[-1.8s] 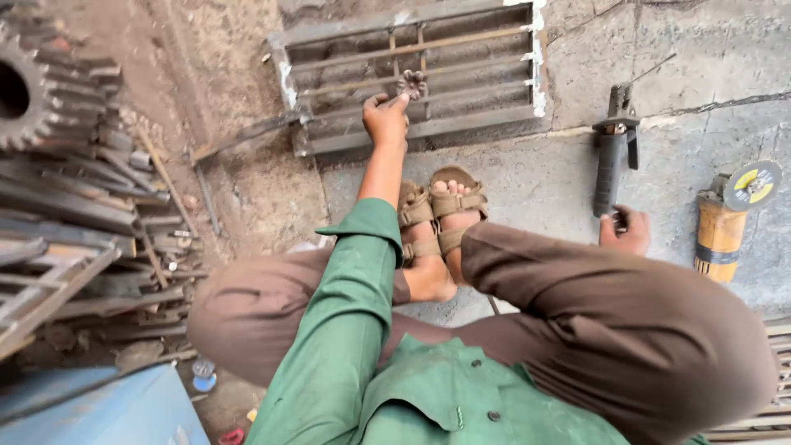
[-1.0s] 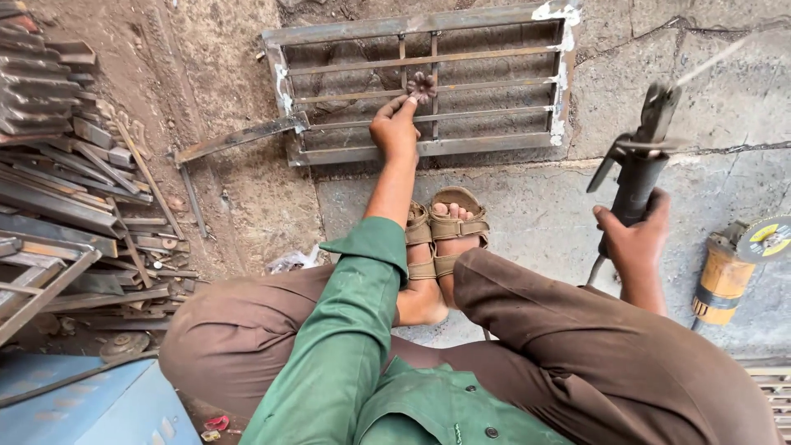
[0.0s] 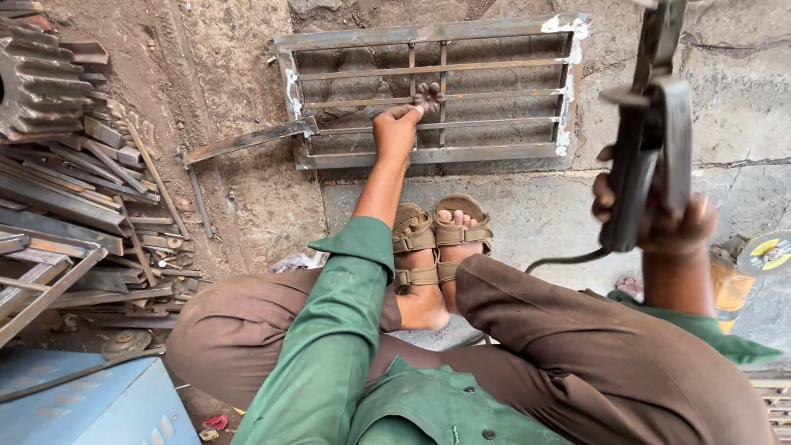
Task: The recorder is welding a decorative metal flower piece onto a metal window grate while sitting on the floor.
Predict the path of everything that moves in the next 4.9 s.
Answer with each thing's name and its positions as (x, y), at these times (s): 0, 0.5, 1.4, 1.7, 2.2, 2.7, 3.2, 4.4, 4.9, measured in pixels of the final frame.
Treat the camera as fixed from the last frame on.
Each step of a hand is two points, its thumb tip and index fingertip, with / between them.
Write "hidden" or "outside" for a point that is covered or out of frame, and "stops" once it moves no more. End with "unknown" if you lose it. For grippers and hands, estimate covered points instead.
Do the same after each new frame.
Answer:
black welding electrode holder: (643, 133) (583, 133) (609, 119) (649, 134) (645, 148) (633, 154) (635, 166) (413, 169) (322, 145)
decorative metal flower: (428, 98) (431, 96) (431, 97) (430, 99) (432, 101) (433, 99) (387, 115) hidden hidden
long flat metal strip: (248, 140) (248, 140) (248, 140) (248, 140) (248, 140) (248, 140) (248, 140) (260, 126) (243, 112)
left hand: (420, 109)/(418, 110) (424, 107)/(423, 109) (423, 108)/(422, 110) (423, 109)/(422, 112) (423, 112)/(422, 113) (424, 106)/(424, 111) (378, 125)/(383, 125) (252, 131)/(256, 149) (256, 147)/(263, 166)
right hand: (715, 210)/(628, 141) (579, 208)/(610, 119) (578, 210)/(614, 137) (611, 203)/(674, 139) (599, 208)/(661, 164) (591, 208)/(649, 157) (603, 188)/(658, 154) (418, 226)/(431, 160) (344, 202)/(338, 140)

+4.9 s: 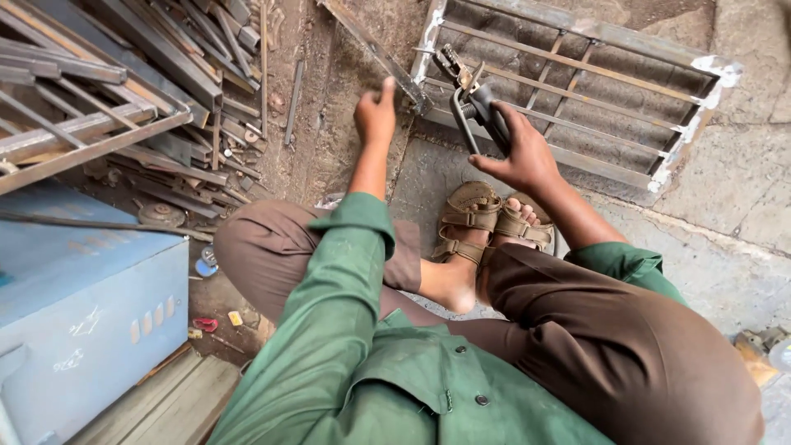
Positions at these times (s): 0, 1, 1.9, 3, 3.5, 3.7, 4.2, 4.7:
black welding electrode holder: (482, 101) (518, 114) (769, 153) outside (726, 172) (728, 168) (747, 171) (750, 174)
decorative metal flower: hidden (466, 156) (589, 82) stops
left hand: (394, 81)/(387, 103) (475, 166)/(481, 160) (579, 92)/(562, 82) (576, 88)/(553, 79) stops
right hand: (474, 165)/(498, 102) (507, 175)/(532, 116) (734, 198)/(780, 167) (789, 232)/outside (707, 222)/(764, 173) (706, 213)/(765, 166) (716, 212)/(776, 164) (728, 214)/(783, 170)

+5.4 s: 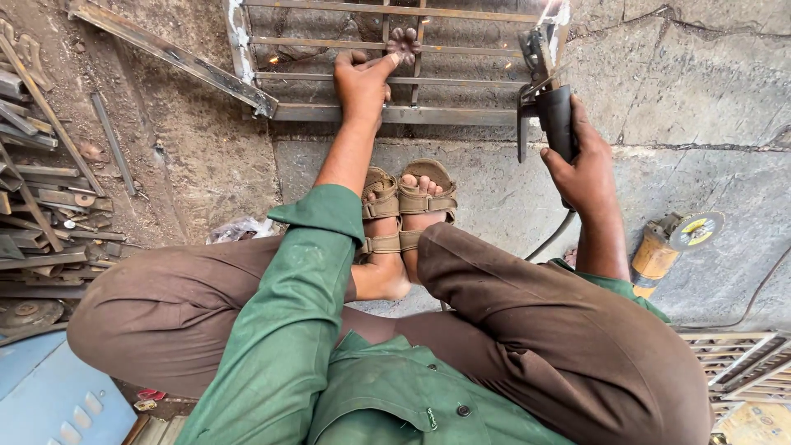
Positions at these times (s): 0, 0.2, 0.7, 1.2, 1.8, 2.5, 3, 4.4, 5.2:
black welding electrode holder: (552, 111) (555, 114) (558, 120) (592, 104) (560, 115) (562, 113) (637, 85) (552, 63) (549, 69)
right hand: (544, 154)/(577, 94) (548, 154)/(579, 95) (553, 157)/(584, 100) (571, 152)/(599, 96) (553, 156)/(583, 99) (552, 155)/(583, 109) (636, 130)/(625, 109) (589, 90)/(564, 48) (586, 88)/(557, 59)

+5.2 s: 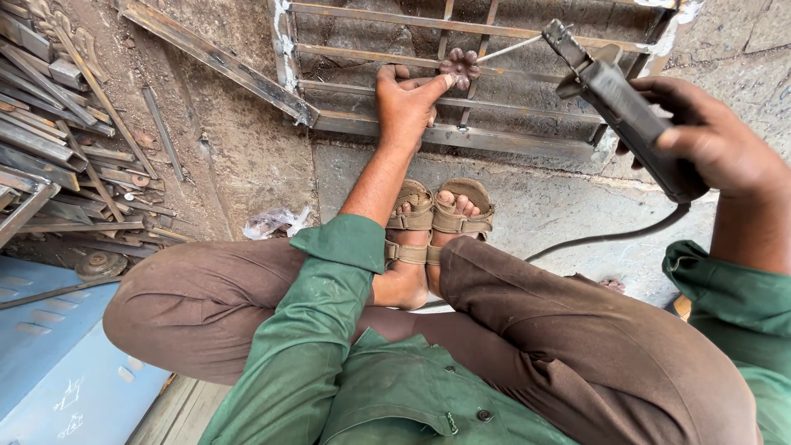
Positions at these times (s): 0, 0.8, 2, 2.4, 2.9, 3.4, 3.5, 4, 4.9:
black welding electrode holder: (620, 105) (616, 114) (606, 116) (603, 120) (600, 119) (632, 115) (624, 114) (607, 114) (599, 116)
right hand: (660, 137)/(631, 92) (666, 142)/(635, 106) (636, 165)/(630, 105) (624, 176)/(628, 106) (621, 173)/(622, 106) (654, 161)/(663, 100) (652, 160)/(654, 97) (643, 156)/(636, 98) (624, 166)/(619, 107)

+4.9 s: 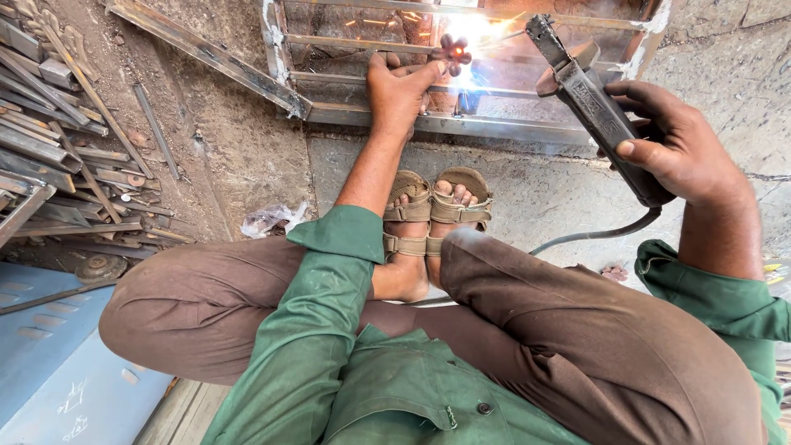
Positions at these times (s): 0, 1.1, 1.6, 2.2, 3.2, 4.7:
black welding electrode holder: (591, 101) (664, 81) (707, 86) (695, 127) (704, 113) (715, 109)
decorative metal flower: (451, 54) (449, 48) (449, 34) (449, 34) (457, 20) (456, 57)
rectangular metal window grate: (452, 52) (452, 52) (452, 52) (452, 52) (455, 34) (451, 64)
long flat metal strip: (210, 56) (210, 56) (210, 56) (217, 41) (207, 69) (207, 69)
left hand: (437, 63)/(402, 56) (432, 59)/(400, 51) (408, 49)/(383, 46) (255, 43)/(260, 56) (383, 91)/(383, 86) outside
right hand: (618, 150)/(611, 91) (668, 145)/(698, 79) (664, 161)/(733, 96) (631, 163)/(732, 132) (638, 152)/(734, 120) (650, 155)/(745, 121)

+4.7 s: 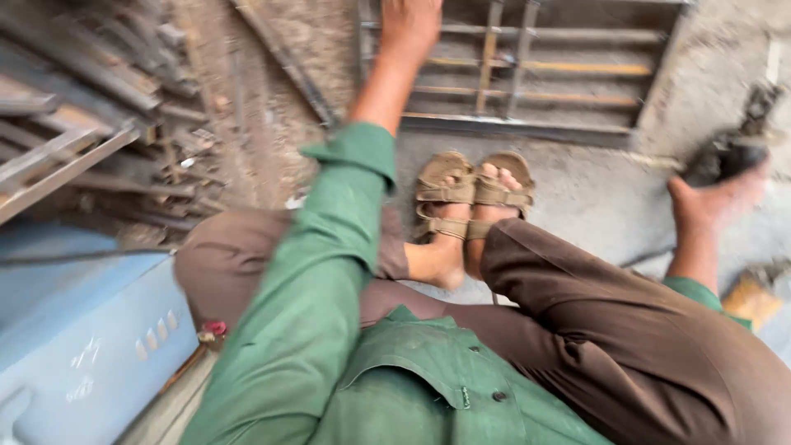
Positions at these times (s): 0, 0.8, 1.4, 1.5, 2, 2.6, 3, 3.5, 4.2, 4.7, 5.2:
black welding electrode holder: (739, 148) (712, 144) (612, 116) (614, 116) (619, 115) (622, 115) (625, 114) (630, 112) (542, 155) (534, 146) (532, 144)
decorative metal flower: (507, 62) (491, 84) (491, 84) (491, 84) (491, 84) (491, 84) (491, 84) (491, 84) (491, 84) (491, 84) hidden
rectangular metal window grate: (507, 59) (495, 86) stops
long flat metal strip: (284, 62) (313, 60) (310, 82) stops
left hand: (425, 4)/outside (329, 58)/(319, 70) (298, 100)/(288, 106) (301, 100)/(289, 105) (296, 100)/(277, 106) (297, 101)/(277, 105) (290, 98)/(276, 103) (295, 96)/(273, 98) (308, 99)/(283, 93) (306, 95)/(278, 89) (304, 92)/(279, 86)
right hand: (673, 188)/(768, 162) (678, 182)/(767, 138) (624, 155)/(639, 87) (623, 157)/(634, 88) (636, 152)/(642, 86) (640, 152)/(645, 87) (644, 145)/(647, 90) (644, 160)/(651, 92) (589, 180)/(559, 136) (582, 177)/(544, 135) (584, 173)/(544, 133)

